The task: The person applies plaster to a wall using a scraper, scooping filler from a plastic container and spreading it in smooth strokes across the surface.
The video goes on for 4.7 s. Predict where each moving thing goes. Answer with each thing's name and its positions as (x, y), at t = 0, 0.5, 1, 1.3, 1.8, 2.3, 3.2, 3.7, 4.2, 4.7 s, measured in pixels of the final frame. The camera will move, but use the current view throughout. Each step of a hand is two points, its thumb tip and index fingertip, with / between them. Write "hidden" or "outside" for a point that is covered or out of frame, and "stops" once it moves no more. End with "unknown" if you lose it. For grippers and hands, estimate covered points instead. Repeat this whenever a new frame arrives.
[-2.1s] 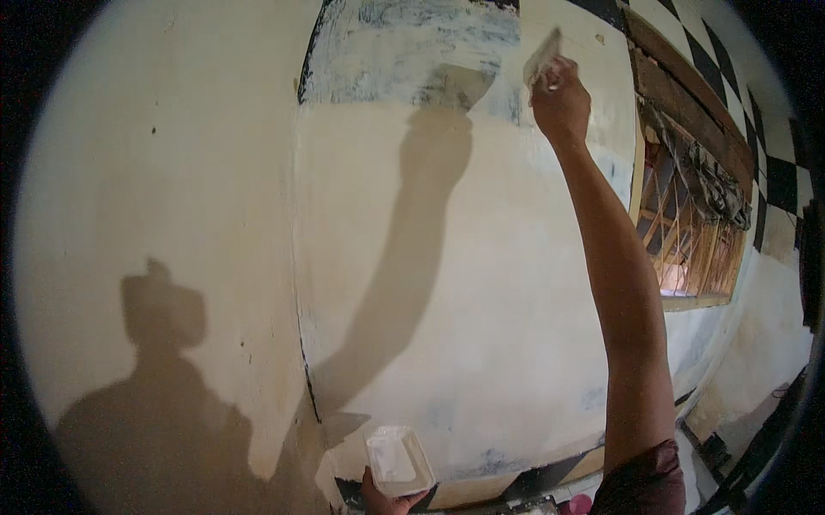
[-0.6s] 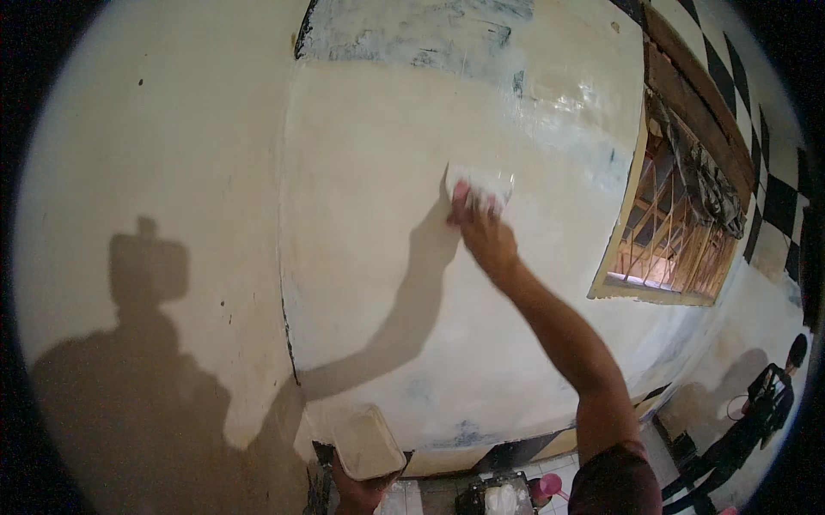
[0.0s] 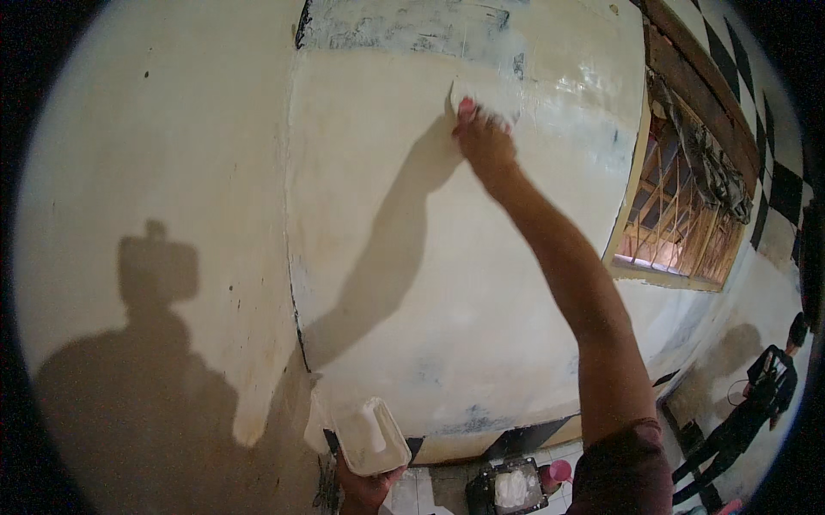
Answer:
red plastic scraper: (481, 112) (446, 278) (494, 253) (472, 277) (493, 107) (518, 17) (604, 127) (328, 91) (467, 113) (527, 75)
white rectangular plastic container: (371, 438) (359, 453) (365, 452) (371, 448) (375, 438) (374, 428) (370, 447) (357, 446) stops
left hand: (362, 447)/(369, 430) (333, 459)/(365, 445) (335, 457)/(368, 445) (340, 452)/(373, 440) (347, 442)/(376, 432) (348, 432)/(375, 420) (337, 446)/(365, 433) (331, 453)/(356, 435) (346, 461)/(358, 435) (328, 448)/(360, 432)
right hand: (462, 134)/(469, 108) (463, 306)/(464, 293) (497, 254)/(491, 251) (479, 270)/(475, 273) (503, 95)/(502, 100) (528, 28)/(529, 21) (593, 133)/(597, 131) (329, 114)/(334, 109) (468, 137)/(460, 121) (534, 105)/(528, 91)

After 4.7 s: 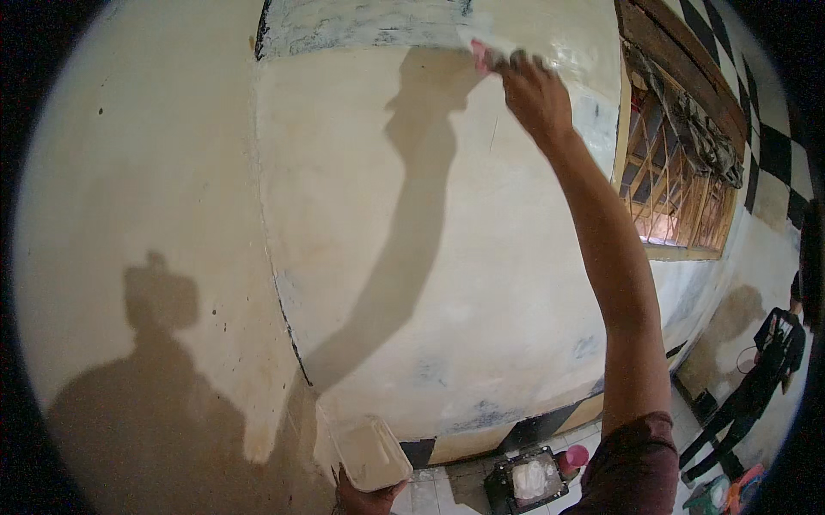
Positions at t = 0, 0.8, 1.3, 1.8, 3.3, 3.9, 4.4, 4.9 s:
red plastic scraper: (499, 57) (537, 63) (541, 228) (535, 213) (534, 199) (471, 293) (495, 406) (500, 418)
white rectangular plastic container: (371, 453) (419, 447) (441, 440) (459, 437) (398, 458) (411, 448) (456, 428) (493, 418)
left hand: (336, 460)/(367, 441) (437, 466)/(420, 435) (485, 463)/(465, 423) (442, 450)/(453, 430) (365, 467)/(393, 450) (383, 460)/(409, 440) (427, 438)/(457, 425) (464, 426)/(488, 417)
right hand: (509, 87)/(501, 74) (550, 89)/(538, 77) (551, 243)/(544, 228) (539, 234)/(532, 211) (512, 221)/(516, 211) (490, 314)/(485, 303) (513, 394)/(504, 394) (510, 409)/(503, 412)

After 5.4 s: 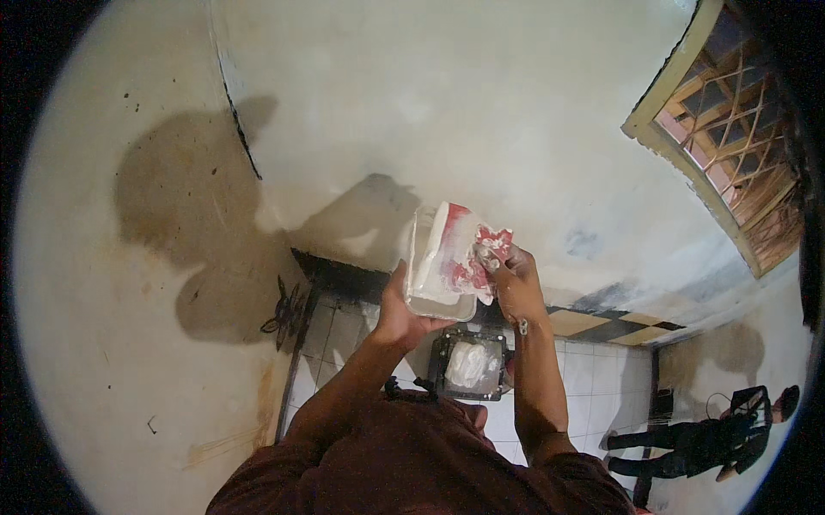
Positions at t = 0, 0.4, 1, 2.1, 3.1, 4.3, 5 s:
red plastic scraper: (462, 252) (490, 246) (481, 276) (487, 249) (472, 223) outside (438, 65)
white rectangular plastic container: (438, 265) (447, 260) (458, 270) (456, 262) (414, 260) (280, 237) (279, 234)
left hand: (401, 259)/(443, 262) (404, 259)/(452, 258) (415, 266)/(458, 263) (414, 262)/(460, 259) (380, 265)/(416, 253) (249, 246)/(289, 229) (246, 236)/(284, 227)
right hand: (483, 251)/(475, 251) (505, 264)/(498, 262) (501, 274)/(490, 270) (505, 271)/(498, 262) (487, 236)/(487, 220) outside (448, 63)/(455, 60)

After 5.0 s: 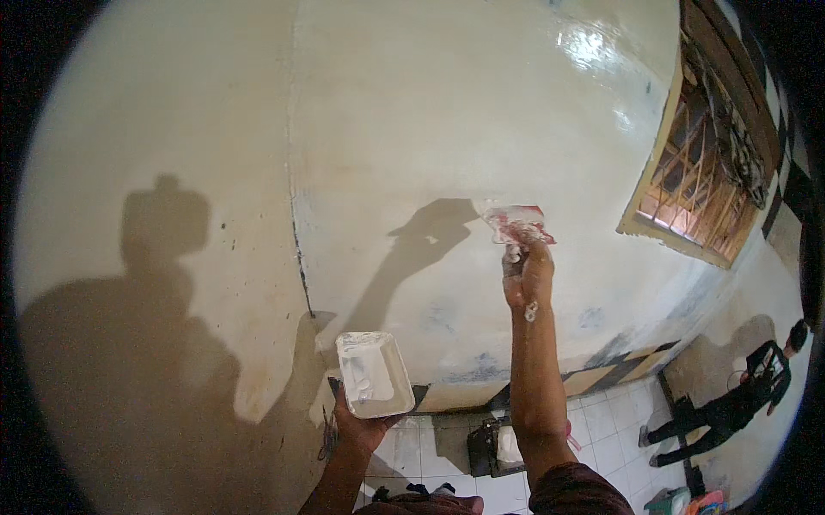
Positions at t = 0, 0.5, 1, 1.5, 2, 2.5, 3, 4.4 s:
red plastic scraper: (517, 225) (488, 220) (587, 191) (440, 182) (539, 242) (380, 218) (562, 229) (526, 268)
white rectangular plastic container: (374, 375) (368, 379) (364, 384) (356, 389) (358, 392) (362, 391) (357, 394) (385, 402)
left hand: (340, 380)/(373, 367) (337, 386)/(370, 373) (339, 390)/(368, 377) (329, 398)/(359, 382) (326, 398)/(358, 383) (330, 398)/(362, 383) (327, 400)/(357, 385) (351, 407)/(381, 393)
right hand: (527, 226)/(527, 220) (484, 241)/(480, 213) (573, 187)/(577, 186) (423, 215)/(429, 198) (527, 257)/(532, 253) (375, 246)/(387, 225) (542, 241)/(548, 233) (530, 261)/(526, 260)

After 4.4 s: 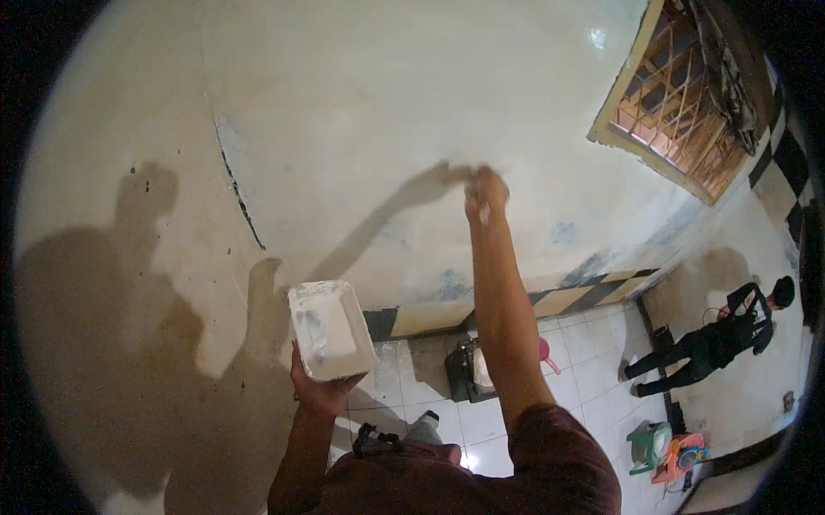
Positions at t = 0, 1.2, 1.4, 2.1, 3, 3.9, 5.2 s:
red plastic scraper: (480, 175) (489, 53) (505, 88) (537, 179) (332, 115) (461, 130) (603, 171)
white rectangular plastic container: (331, 330) (318, 320) (324, 319) (316, 325) (309, 326) (335, 322) (344, 343)
left hand: (296, 340)/(327, 320) (287, 329)/(323, 312) (292, 329)/(328, 310) (280, 337)/(313, 318) (279, 339)/(310, 318) (301, 335)/(332, 316) (317, 360)/(341, 336)
right hand: (484, 167)/(479, 166) (494, 37)/(495, 41) outside (524, 183)/(531, 189) (318, 149)/(316, 122) (453, 161)/(449, 140) (599, 180)/(599, 179)

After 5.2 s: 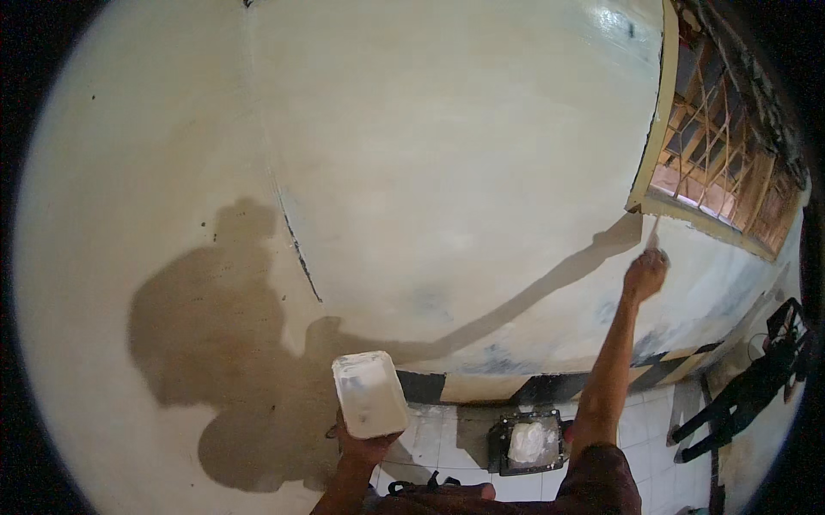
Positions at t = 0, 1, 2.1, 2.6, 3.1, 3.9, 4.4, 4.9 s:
red plastic scraper: (654, 238) (443, 232) (362, 325) (392, 391) (388, 401) (427, 379) (432, 392) (440, 368)
white rectangular plastic container: (370, 394) (329, 394) (335, 389) (366, 386) (381, 395) (405, 398) (402, 398) (391, 377)
left hand: (342, 402)/(369, 387) (304, 404)/(331, 388) (308, 397)/(334, 380) (340, 390)/(364, 376) (356, 399)/(381, 386) (375, 396)/(405, 390) (417, 426)/(406, 391) (364, 385)/(391, 370)
right hand: (649, 250)/(650, 248) (440, 261)/(423, 243) (374, 329)/(377, 317) (405, 387)/(408, 381) (401, 396)/(403, 392) (449, 392)/(452, 380) (452, 399)/(451, 389) (451, 384)/(452, 378)

